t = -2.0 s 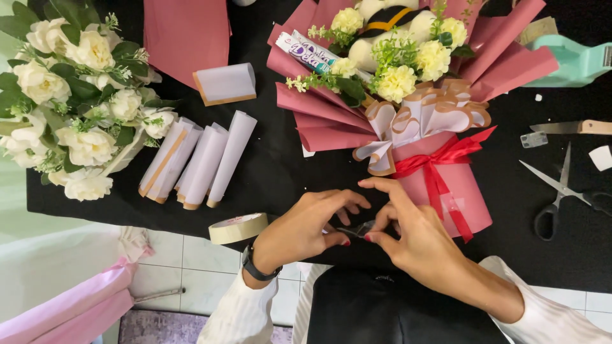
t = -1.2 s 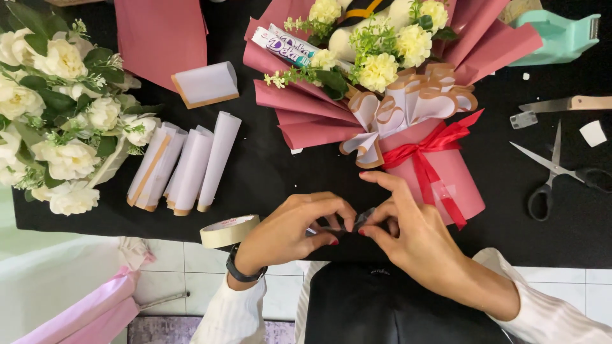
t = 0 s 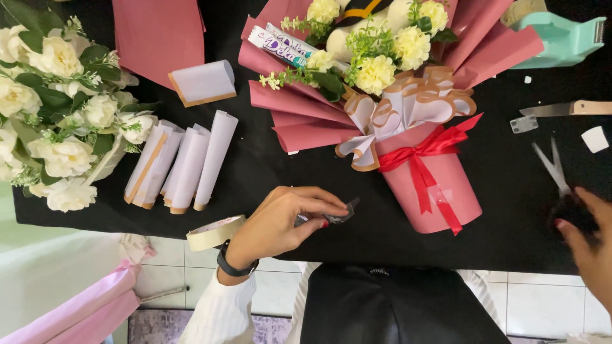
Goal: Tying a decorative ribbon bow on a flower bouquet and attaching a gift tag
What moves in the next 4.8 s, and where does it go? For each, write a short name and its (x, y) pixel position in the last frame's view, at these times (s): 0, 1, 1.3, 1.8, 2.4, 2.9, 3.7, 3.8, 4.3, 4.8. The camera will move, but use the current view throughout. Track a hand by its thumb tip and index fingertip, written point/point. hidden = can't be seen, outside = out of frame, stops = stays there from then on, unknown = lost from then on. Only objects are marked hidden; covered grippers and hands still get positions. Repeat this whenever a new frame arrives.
black-handled scissors: (564, 191) (356, 245) (357, 246) (420, 253) (583, 174) outside stops
small piece of clear tape: (348, 208) (351, 210) (352, 211) (348, 174) (357, 203) (446, 207) (485, 171) (489, 167) (524, 76) (495, 173)
left hand: (324, 219)/(347, 215) (335, 228)/(349, 211) (334, 231)/(348, 212) (322, 231)/(347, 197) (323, 233)/(349, 169) (333, 214)/(348, 169) (455, 197)/(473, 172) (448, 199)/(466, 173) (455, 203)/(461, 176) (449, 198)/(461, 182)
right hand: (561, 222)/(578, 189) (346, 282)/(360, 257) (347, 285)/(361, 259) (426, 305)/(436, 242) (577, 167)/(587, 150) (473, 196)/(469, 194) (485, 204)/(505, 186) (489, 204)/(518, 179) (481, 141)/(532, 104) (488, 187)/(529, 183)

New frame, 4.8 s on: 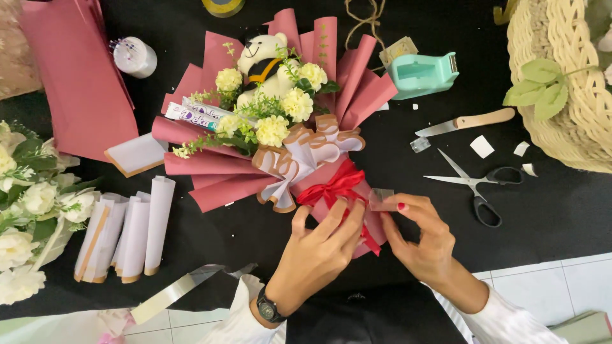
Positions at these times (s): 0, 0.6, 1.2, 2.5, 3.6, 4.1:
small piece of clear tape: (382, 200) (389, 210) (403, 218) hidden hidden hidden
left hand: (350, 228)/(358, 212) (361, 228)/(375, 208) (366, 233)/(366, 208) (362, 230)/(366, 215) (333, 262)/(335, 242) (291, 242)/(290, 229)
right hand: (385, 212)/(403, 207) (389, 216)/(407, 221) (409, 226)/(410, 221) (376, 210)/(374, 192) (395, 187)/(405, 168) (422, 146)/(395, 131)

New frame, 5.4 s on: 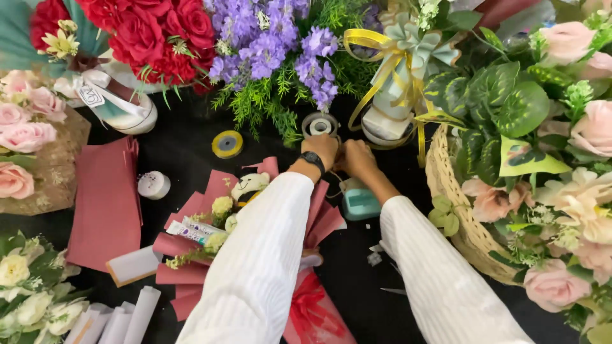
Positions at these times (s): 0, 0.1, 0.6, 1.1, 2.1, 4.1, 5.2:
white gift tag on jute twine: (338, 187) (339, 184) (346, 170) (324, 254) outside outside (301, 309)
left hand: (323, 145)/(324, 149) (322, 149)/(324, 152) (349, 162)/(348, 131) (303, 205)/(318, 210) outside (219, 338)/(226, 328) (246, 330)/(240, 314)
right hand: (339, 165)/(338, 156) (339, 165)/(338, 156) (361, 130)/(357, 131) (406, 188)/(404, 200) (345, 325)/(343, 320) unknown

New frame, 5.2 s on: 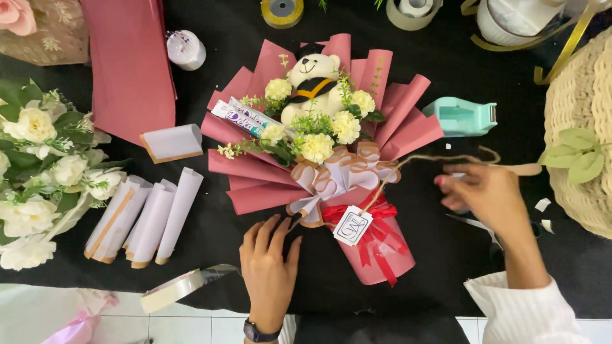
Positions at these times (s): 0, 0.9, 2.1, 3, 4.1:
pink-wrapped teddy bear bouquet with red bow: (330, 158) (330, 158) (295, 150) (288, 134) (323, 152)
white gift tag on jute twine: (352, 226) (363, 220) (294, 169) hidden (350, 193)
left hand: (296, 236)/(290, 220) (316, 226)/(316, 225) (319, 229)/(313, 232) (300, 215)/(282, 226) (334, 244)/(329, 252)
right hand: (443, 180)/(445, 173) (409, 200)/(411, 197) (343, 203)/(354, 185) (342, 219)/(342, 229) (377, 211)/(376, 188)

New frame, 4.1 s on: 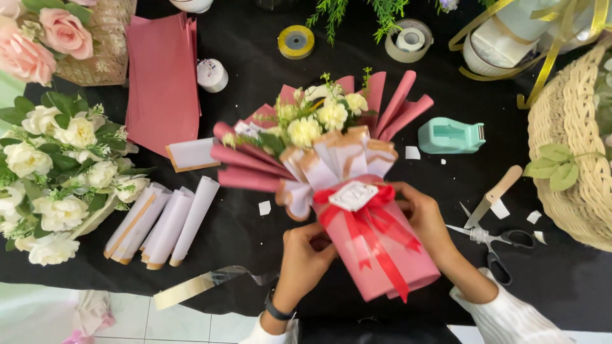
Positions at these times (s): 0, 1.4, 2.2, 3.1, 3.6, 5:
pink-wrapped teddy bear bouquet with red bow: (330, 158) (334, 181) stops
white gift tag on jute twine: (354, 195) (382, 223) (380, 240) (379, 245) (372, 243) (373, 246)
left hand: (338, 241)/(334, 247) (364, 248)/(371, 228) (350, 263)/(345, 246) (321, 265)/(323, 264) (316, 259)/(319, 253) (320, 241)/(328, 238)
right hand: (378, 211)/(377, 191) (398, 218)/(392, 219) (413, 231)/(394, 236) (380, 237)/(398, 207) (386, 248)/(396, 230) (358, 240)/(356, 236)

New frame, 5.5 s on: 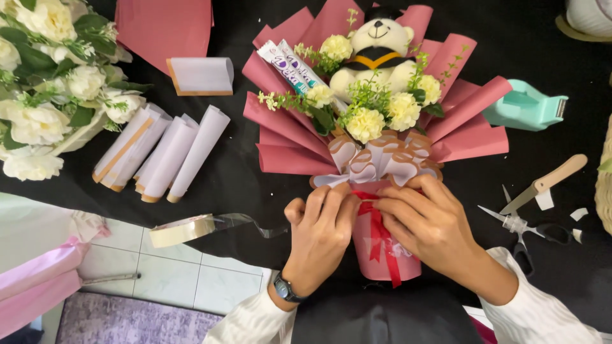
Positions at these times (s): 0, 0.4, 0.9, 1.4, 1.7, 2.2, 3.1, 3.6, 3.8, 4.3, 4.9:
left hand: (347, 201)/(352, 200) (357, 200)/(350, 197) (352, 199)/(351, 190) (347, 201)/(350, 190) (361, 222)/(354, 211) (352, 217)/(347, 209) (361, 218)/(359, 217) (361, 218)/(360, 215) (345, 203)/(342, 203) (351, 203)/(358, 197) (403, 193)/(396, 192)
right hand: (379, 209)/(377, 201) (378, 211)/(375, 195) (377, 208)/(374, 199) (382, 214)/(374, 213) (444, 220)/(448, 224) (370, 223)/(376, 218) (369, 230)/(378, 222) (366, 223)/(372, 221) (367, 225)/(371, 226) (429, 214)/(435, 208) (416, 212)/(422, 203)

